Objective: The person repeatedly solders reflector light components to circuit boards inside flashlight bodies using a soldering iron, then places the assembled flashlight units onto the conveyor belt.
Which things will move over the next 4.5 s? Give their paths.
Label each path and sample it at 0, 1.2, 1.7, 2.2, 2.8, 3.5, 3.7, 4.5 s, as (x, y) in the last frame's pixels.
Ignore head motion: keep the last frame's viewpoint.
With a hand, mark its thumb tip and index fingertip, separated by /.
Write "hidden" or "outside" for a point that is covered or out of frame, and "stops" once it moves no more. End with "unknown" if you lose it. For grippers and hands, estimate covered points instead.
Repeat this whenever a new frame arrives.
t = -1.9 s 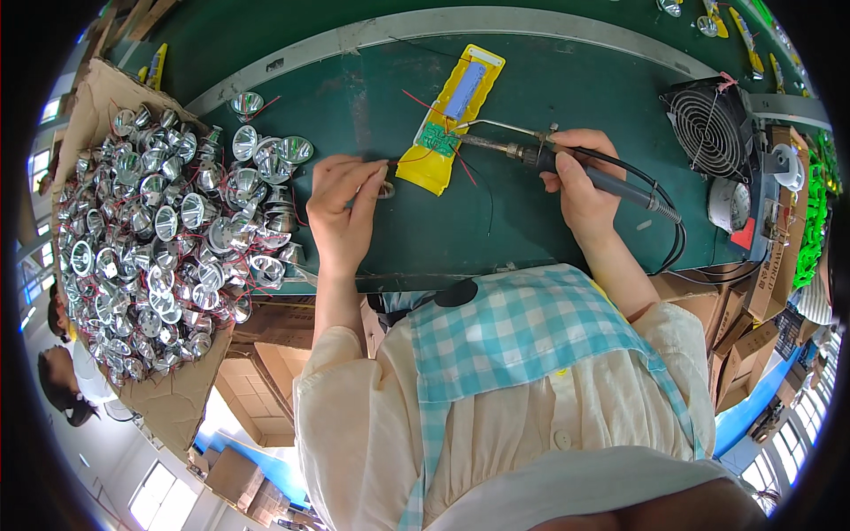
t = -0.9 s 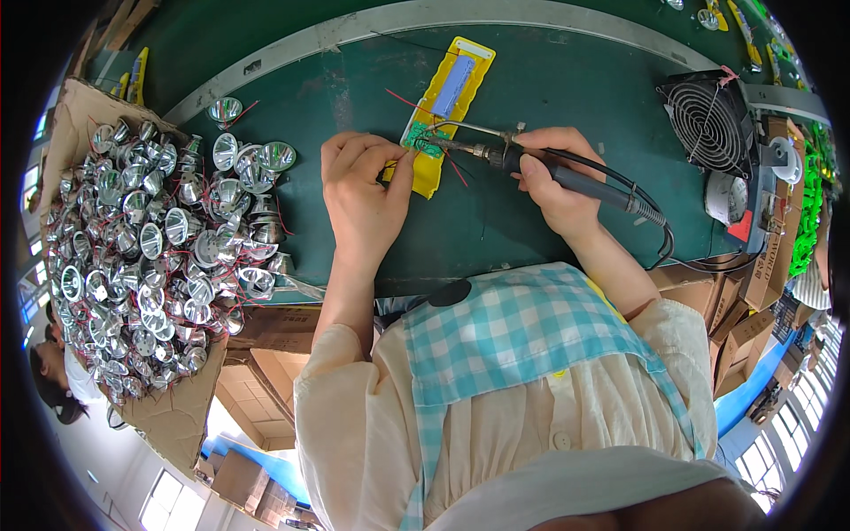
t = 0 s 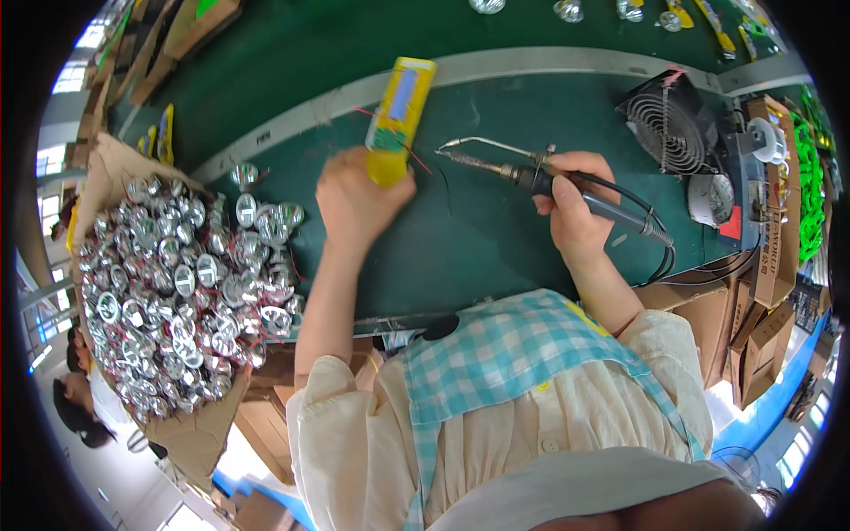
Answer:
soldering iron with grey handle: (551, 186) (608, 178) (605, 176) (604, 165) (598, 164) (604, 175) (601, 176) (610, 174)
yellow flashlight body with circuit board: (397, 119) outside stops
left hand: (406, 175)/(372, 164) (275, 177)/(248, 161) (313, 217)/(276, 178) (436, 226)/(412, 192) (416, 274)/(392, 247) (406, 301)/(394, 285) (390, 285)/(376, 264) (424, 439)/(433, 407)
right hand: (558, 182)/(560, 162) (620, 172)/(621, 158) (610, 169)/(610, 160) (596, 155)/(587, 143) (588, 154)/(581, 145) (603, 161)/(600, 157) (601, 164)/(599, 158) (610, 161)/(606, 150)

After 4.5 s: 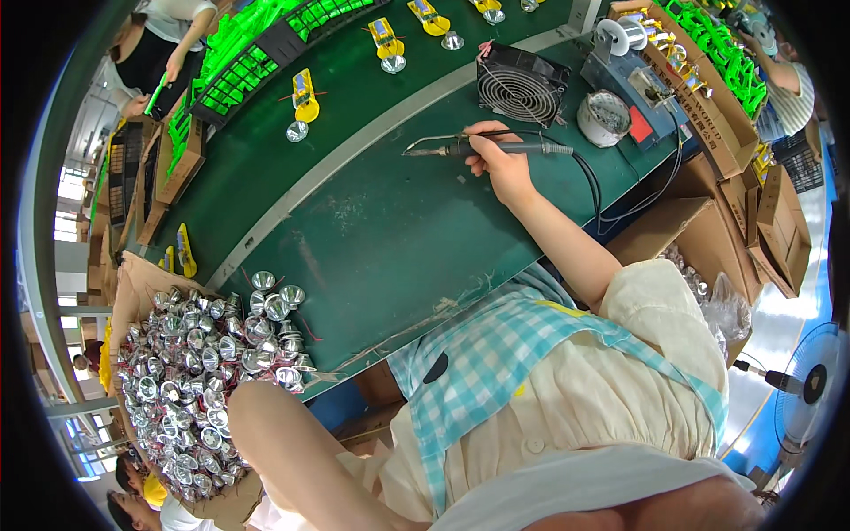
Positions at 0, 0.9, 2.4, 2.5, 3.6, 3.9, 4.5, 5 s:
soldering iron with grey handle: (485, 149) (478, 149) (477, 155) (478, 153) (478, 154) (482, 154) (475, 156) (473, 166)
left hand: (415, 430)/(415, 398) (396, 484)/outside (412, 282)/(401, 263) (412, 281)/(401, 262) (412, 281)/(401, 261) (421, 277)/(410, 258) (420, 274)/(409, 256) (407, 288)/(400, 267)
right hand: (477, 139)/(472, 134) (473, 142)/(468, 138) (464, 148)/(456, 146) (464, 148)/(456, 146) (464, 148)/(459, 145) (480, 146)/(475, 141) (478, 142)/(472, 135) (453, 163)/(445, 161)

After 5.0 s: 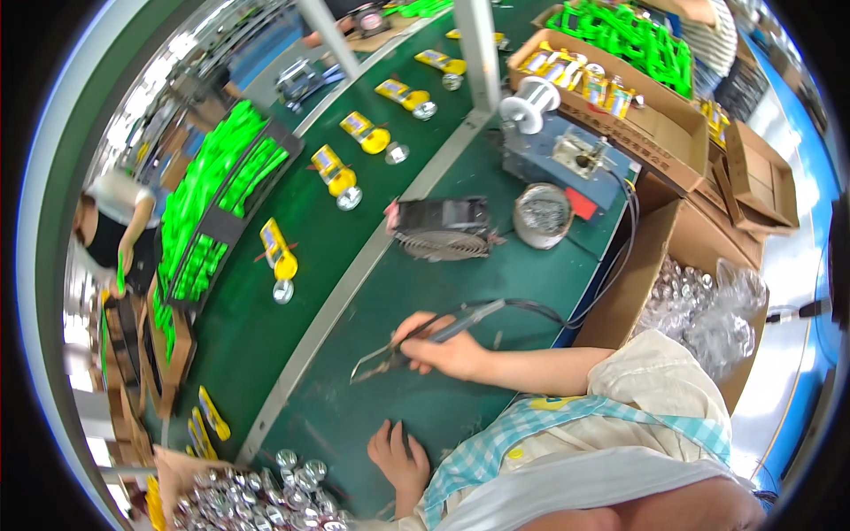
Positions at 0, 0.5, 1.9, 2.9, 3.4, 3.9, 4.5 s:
soldering iron with grey handle: (428, 340) (423, 345) (435, 322) (427, 321) (409, 370) (409, 374) (409, 379)
yellow flashlight body with circuit board: (212, 413) (212, 413) (228, 388) (358, 387) stops
left hand: (413, 442)/(401, 427) (407, 443)/(396, 427) (247, 401)/(233, 403) (300, 457)/(296, 453) (342, 432)/(338, 430) (349, 432)/(345, 430) (364, 424)/(358, 422)
right hand: (407, 346)/(400, 343) (402, 353)/(395, 349) (436, 311)/(430, 305) (431, 310)/(420, 301) (407, 364)/(399, 355) unknown

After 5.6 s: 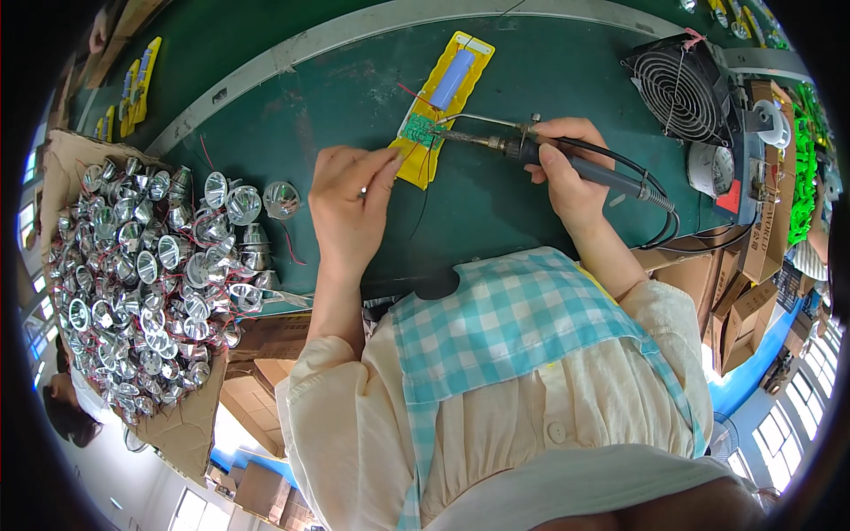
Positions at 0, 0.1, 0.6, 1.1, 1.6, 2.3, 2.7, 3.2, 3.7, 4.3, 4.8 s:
soldering iron with grey handle: (547, 155) (545, 156) (534, 152) (541, 153) (582, 137) (601, 127) (595, 125) (607, 140) (595, 147) (519, 156) (510, 154)
yellow flashlight body with circuit board: (441, 109) (441, 109) (441, 109) (441, 109) (442, 79) outside stops
yellow flashlight body with circuit board: (145, 78) (145, 78) (145, 78) (145, 78) (145, 78) (149, 61) (162, 55) (414, 114) stops
silver reflector with wires: (363, 191) (357, 182) hidden hidden hidden outside stops
silver reflector with wires: hidden hidden hidden hidden hidden (212, 196) (212, 196) (212, 196) (222, 171) (356, 178) (358, 176)
left hand: (394, 168)/(391, 156) (392, 163)/(387, 154) (401, 147)/(399, 146) (403, 148)/(400, 149) (429, 137)/(389, 115) (171, 53)/(158, 59) (181, 65)/(155, 69) (395, 148)/(326, 105) (220, 145)/(217, 145) (377, 158)/(372, 157) (378, 160)/(374, 157)
right hand: (543, 150)/(544, 131) (541, 150)/(542, 131) (523, 150)/(525, 127) (539, 144)/(539, 126) (585, 132)/(587, 114) (617, 122)/(615, 106) (614, 121)/(612, 105) (631, 141)/(626, 118) (616, 144)/(611, 121) (511, 155)/(513, 133) (496, 157)/(497, 131)

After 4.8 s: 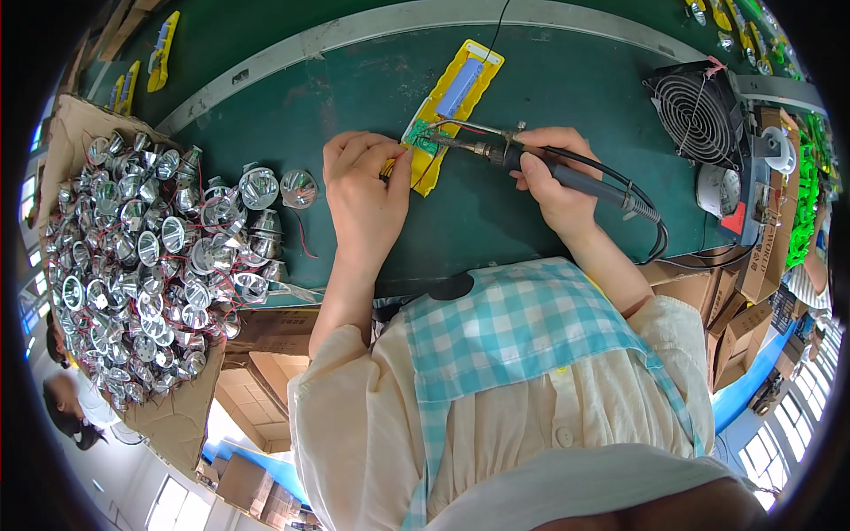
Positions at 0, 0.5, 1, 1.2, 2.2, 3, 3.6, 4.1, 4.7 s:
soldering iron with grey handle: (538, 162) (544, 163) (548, 167) (544, 170) (567, 159) (610, 148) (594, 142) stops
yellow flashlight body with circuit board: (448, 115) (448, 115) (448, 115) (448, 115) (446, 114) outside stops
silver reflector with wires: (386, 170) hidden hidden hidden hidden outside stops
left hand: (404, 156)/(401, 152) (402, 158)/(400, 153) (404, 166)/(399, 161) (408, 166)/(406, 160) (436, 173)/(399, 141) unknown
right hand: (524, 163)/(528, 139) (538, 158)/(541, 137) (543, 162)/(546, 141) (537, 167)/(537, 147) (572, 154)/(574, 135) (612, 141)/(615, 130) (590, 137)/(592, 126) (598, 129)/(600, 119) (591, 130)/(590, 119)

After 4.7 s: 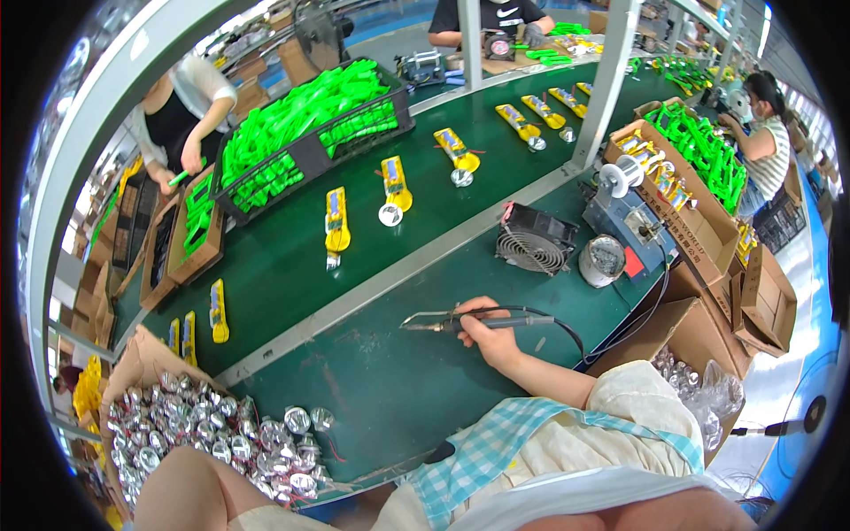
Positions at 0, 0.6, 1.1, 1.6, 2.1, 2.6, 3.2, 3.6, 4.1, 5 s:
soldering iron with grey handle: (475, 323) (475, 322) (472, 328) (475, 326) (472, 320) (483, 317) (482, 318) (477, 321) (451, 360) (445, 356)
yellow flashlight body with circuit board: (218, 311) (218, 311) (218, 311) (218, 311) (218, 311) (250, 297) (385, 356) stops
silver reflector with wires: hidden hidden hidden hidden (244, 406) (244, 406) (244, 406) (244, 408) (364, 420) (327, 414)
right hand: (466, 319)/(464, 312) (464, 319)/(460, 313) (461, 324)/(458, 316) (468, 319)/(465, 312) (478, 311)/(474, 303) (489, 309)/(485, 299) (490, 309)/(483, 300) (485, 311)/(479, 302) (450, 357)/(443, 345) (437, 358)/(433, 346)

